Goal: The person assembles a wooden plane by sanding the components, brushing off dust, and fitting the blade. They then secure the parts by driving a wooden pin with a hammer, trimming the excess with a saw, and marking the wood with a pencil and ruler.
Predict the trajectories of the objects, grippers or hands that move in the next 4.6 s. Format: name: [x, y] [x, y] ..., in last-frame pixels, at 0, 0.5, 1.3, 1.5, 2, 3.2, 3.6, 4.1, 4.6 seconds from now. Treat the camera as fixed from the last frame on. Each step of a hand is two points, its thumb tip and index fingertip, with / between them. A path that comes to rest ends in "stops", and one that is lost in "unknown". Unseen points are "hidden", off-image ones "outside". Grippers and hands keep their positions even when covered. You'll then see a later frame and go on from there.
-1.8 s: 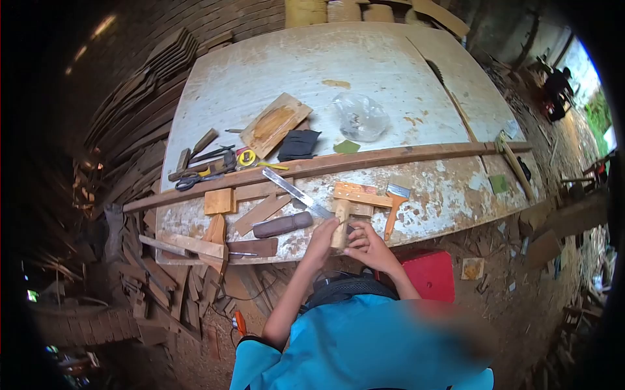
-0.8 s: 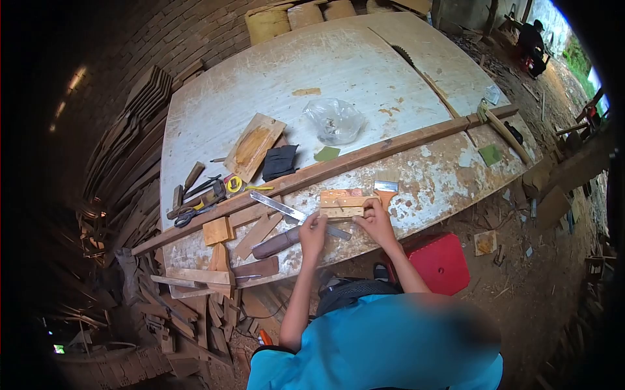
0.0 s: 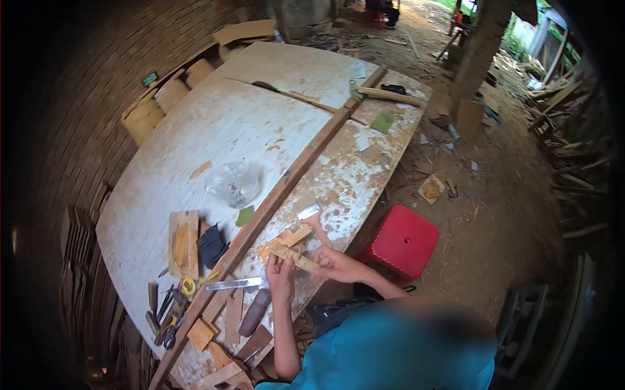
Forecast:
small wooden block with a nail: [294, 257] [342, 214] [354, 219] [357, 218] [361, 218] [356, 208] [343, 244] [333, 268] [348, 275]
claw hammer with wooden handle: [383, 95] [383, 95] [391, 118] [410, 174] [410, 211] [420, 237] [410, 253] [399, 257] [375, 212]
left hand: [287, 259]/[280, 245] [347, 220]/[337, 209] [357, 225]/[345, 224] [362, 230]/[350, 227] [360, 236]/[356, 231] [360, 222]/[351, 217] [352, 257]/[336, 255] [346, 274]/[330, 267] [361, 270]/[353, 266]
right hand: [315, 271]/[313, 262] [383, 116]/[380, 108] [382, 115]/[379, 115] [401, 179]/[397, 176] [404, 219]/[400, 211] [407, 238]/[401, 228] [398, 259]/[386, 250] [398, 268]/[383, 258] [375, 225]/[367, 210]

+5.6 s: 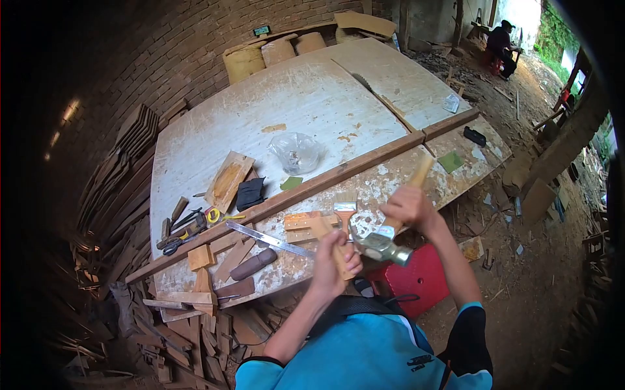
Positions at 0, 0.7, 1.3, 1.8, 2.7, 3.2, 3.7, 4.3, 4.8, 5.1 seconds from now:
small wooden block with a nail: [332, 247] [338, 199] [361, 209] [351, 232] [357, 238] [364, 240] [363, 241] [364, 248] [360, 244] [359, 241]
claw hammer with wooden handle: [401, 213] [379, 210] [391, 187] [385, 203] [389, 201] [390, 204] stops
left hand: [335, 230]/[341, 243] [368, 224]/[360, 204] [375, 219]/[369, 210] [369, 239]/[360, 234] [370, 243]/[365, 237] [371, 246]/[364, 235] [373, 249]/[366, 238] [375, 244]/[365, 236] [369, 249]/[357, 236] [371, 245]/[368, 246]
right hand: [389, 213]/[387, 208] [369, 212]/[363, 196] [387, 205]/[381, 199] [378, 203]/[371, 193] [383, 182]/[394, 166] [385, 182]/[390, 165] [384, 184]/[387, 169] [384, 183]/[387, 170] [381, 182]/[393, 166] [384, 180]/[396, 173]

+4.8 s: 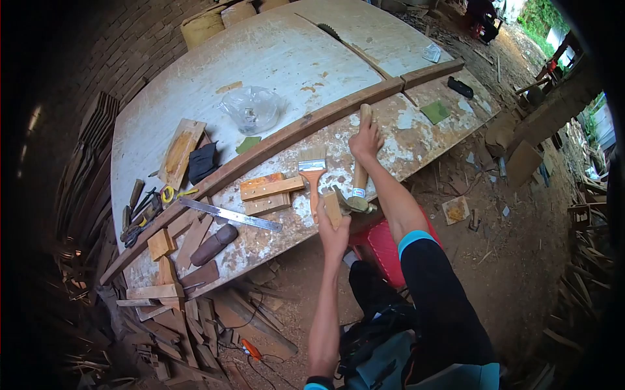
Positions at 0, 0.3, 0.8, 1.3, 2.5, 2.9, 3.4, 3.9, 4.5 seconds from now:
small wooden block with a nail: [333, 210] [332, 206] [348, 206] [337, 206] [334, 203] [300, 189] [270, 210] [271, 221] [256, 238]
claw hammer with wooden handle: [361, 162] [363, 162] [365, 160] [366, 160] [364, 161] [365, 159] [363, 165] [333, 155] [333, 155]
left hand: [345, 216]/[330, 201] [347, 211]/[344, 212] [350, 220]/[340, 216] [354, 215]/[350, 216] [348, 202]/[341, 207] [301, 179]/[304, 174] [244, 214]/[278, 184] [283, 230]/[261, 207] [268, 246]/[250, 231]
right hand: [355, 134]/[368, 116] [358, 132]/[372, 124] [358, 134]/[371, 125] [357, 133]/[367, 124] [358, 136]/[370, 120] [360, 135]/[373, 121] [356, 136]/[371, 115] [286, 194]/[284, 205] [275, 230]/[291, 236]

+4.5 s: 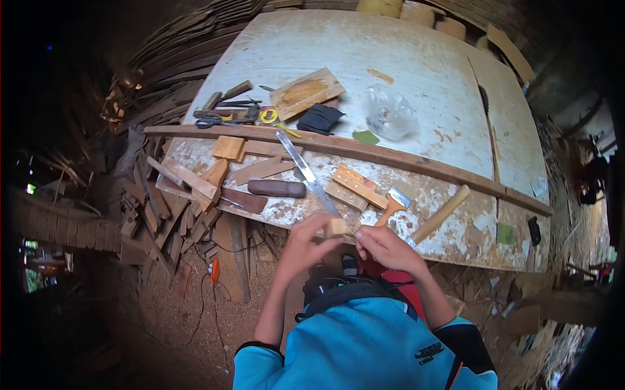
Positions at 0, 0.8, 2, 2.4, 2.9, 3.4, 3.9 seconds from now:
small wooden block with a nail: [338, 229] [311, 218] [298, 222] [309, 207] [301, 210] [303, 211] [288, 207]
claw hammer with wooden handle: [433, 223] [426, 259] [336, 253] [341, 246] [346, 232] stops
left hand: [340, 241]/[337, 221] [316, 224]/[312, 211] [300, 231]/[297, 220] [312, 217]/[303, 209] [306, 220]/[301, 212] [306, 218]/[300, 212] [292, 214]/[285, 208]
right hand: [358, 238]/[361, 248] [407, 260]/[405, 247] [332, 243]/[338, 226] [334, 234]/[340, 225] [339, 233]/[342, 222] [337, 232]/[338, 224] [337, 222]/[339, 215]

